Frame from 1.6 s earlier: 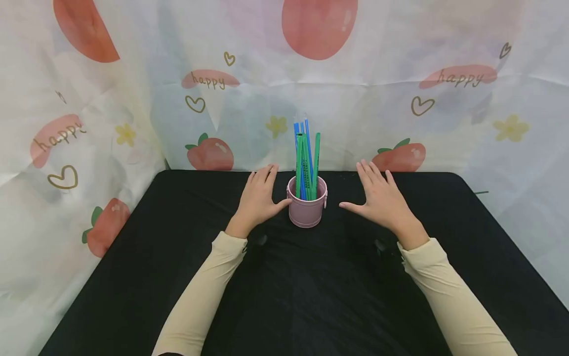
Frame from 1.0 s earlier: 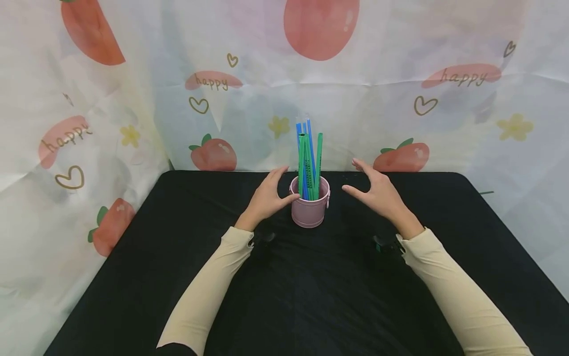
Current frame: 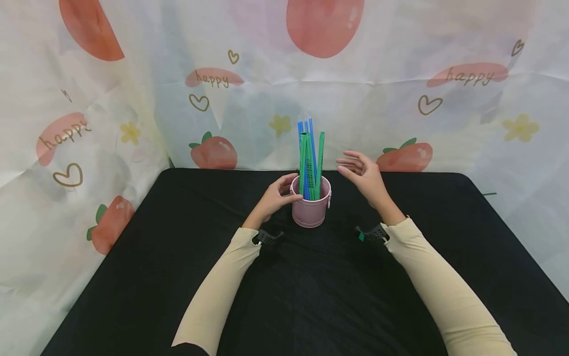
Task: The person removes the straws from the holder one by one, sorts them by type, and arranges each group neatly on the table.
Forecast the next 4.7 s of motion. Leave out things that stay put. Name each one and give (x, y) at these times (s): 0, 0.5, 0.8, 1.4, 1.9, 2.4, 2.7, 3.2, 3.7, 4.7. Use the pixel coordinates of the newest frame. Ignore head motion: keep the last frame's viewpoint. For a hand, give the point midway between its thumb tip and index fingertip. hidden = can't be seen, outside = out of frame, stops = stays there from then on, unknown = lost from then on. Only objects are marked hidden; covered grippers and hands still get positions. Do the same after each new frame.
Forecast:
green wrapped straw: (320, 169) (320, 169) (320, 169) (320, 169) (319, 170) (321, 169) (325, 166) (325, 161) (327, 151) (353, 133)
right hand: (350, 160) (344, 158) (341, 159) (333, 162) (329, 166) (332, 165) (334, 161) (335, 156) (336, 145) (365, 122)

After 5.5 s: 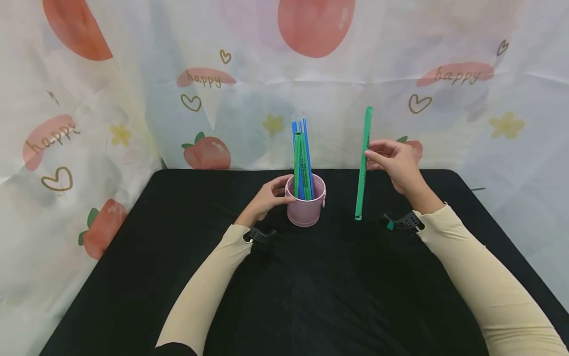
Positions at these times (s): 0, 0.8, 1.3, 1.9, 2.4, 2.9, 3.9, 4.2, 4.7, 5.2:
green wrapped straw: (364, 164) (357, 188) (353, 197) (350, 204) (349, 207) (348, 212) (347, 217) stops
right hand: (375, 151) (365, 172) (362, 181) (359, 187) (358, 191) (356, 195) (354, 202) stops

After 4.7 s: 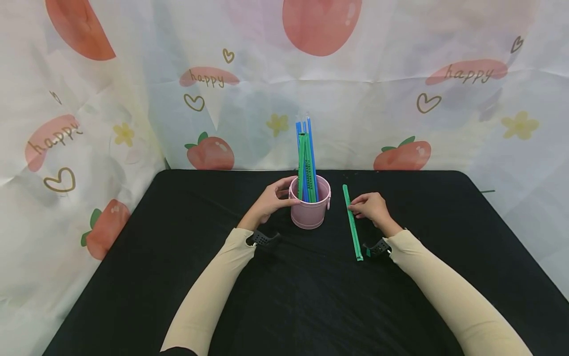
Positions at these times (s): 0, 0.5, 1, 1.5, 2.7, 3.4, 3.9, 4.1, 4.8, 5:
right hand: (359, 206) (360, 205) (364, 204) (368, 204) (369, 196) (367, 183) (359, 175) (356, 172) (341, 168) (338, 168)

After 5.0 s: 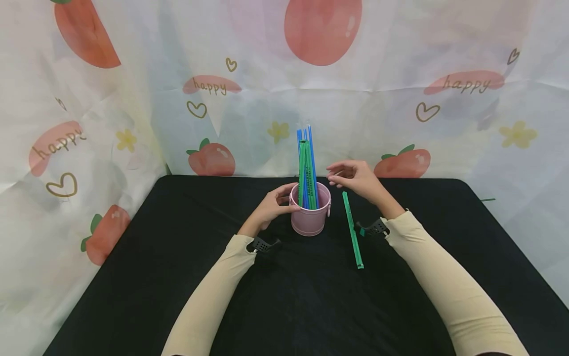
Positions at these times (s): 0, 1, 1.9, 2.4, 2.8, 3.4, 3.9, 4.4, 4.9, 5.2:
right hand: (338, 174) (328, 174) (325, 173) (324, 172) (325, 172) (325, 170) (321, 174) (315, 173) stops

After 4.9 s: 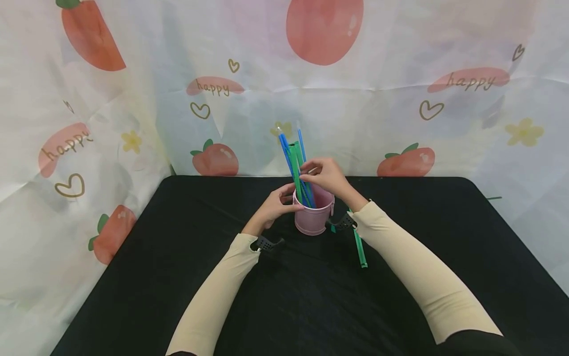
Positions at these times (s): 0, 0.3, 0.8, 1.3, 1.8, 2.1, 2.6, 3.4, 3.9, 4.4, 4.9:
right hand: (311, 173) (313, 172) (317, 169) (315, 170) (311, 172) (307, 173) (305, 177) (305, 182) (306, 185) (307, 186) (308, 181)

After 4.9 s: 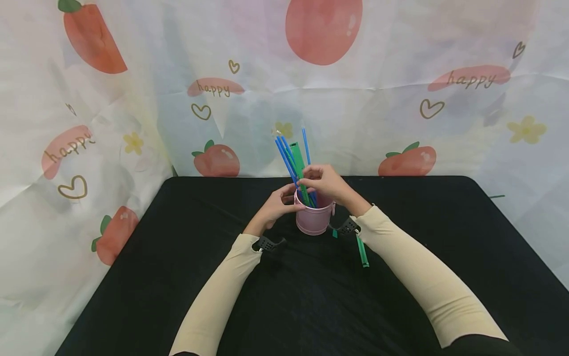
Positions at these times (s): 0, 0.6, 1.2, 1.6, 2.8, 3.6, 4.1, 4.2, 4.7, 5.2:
green wrapped straw: (301, 177) (302, 172) (308, 165) (311, 161) (327, 147) (340, 152) (348, 157) (350, 158) (361, 166) (375, 180)
right hand: (309, 180) (310, 173) (315, 161) (318, 156) (333, 137) (345, 143) (353, 147) (355, 148) (366, 155) (380, 167)

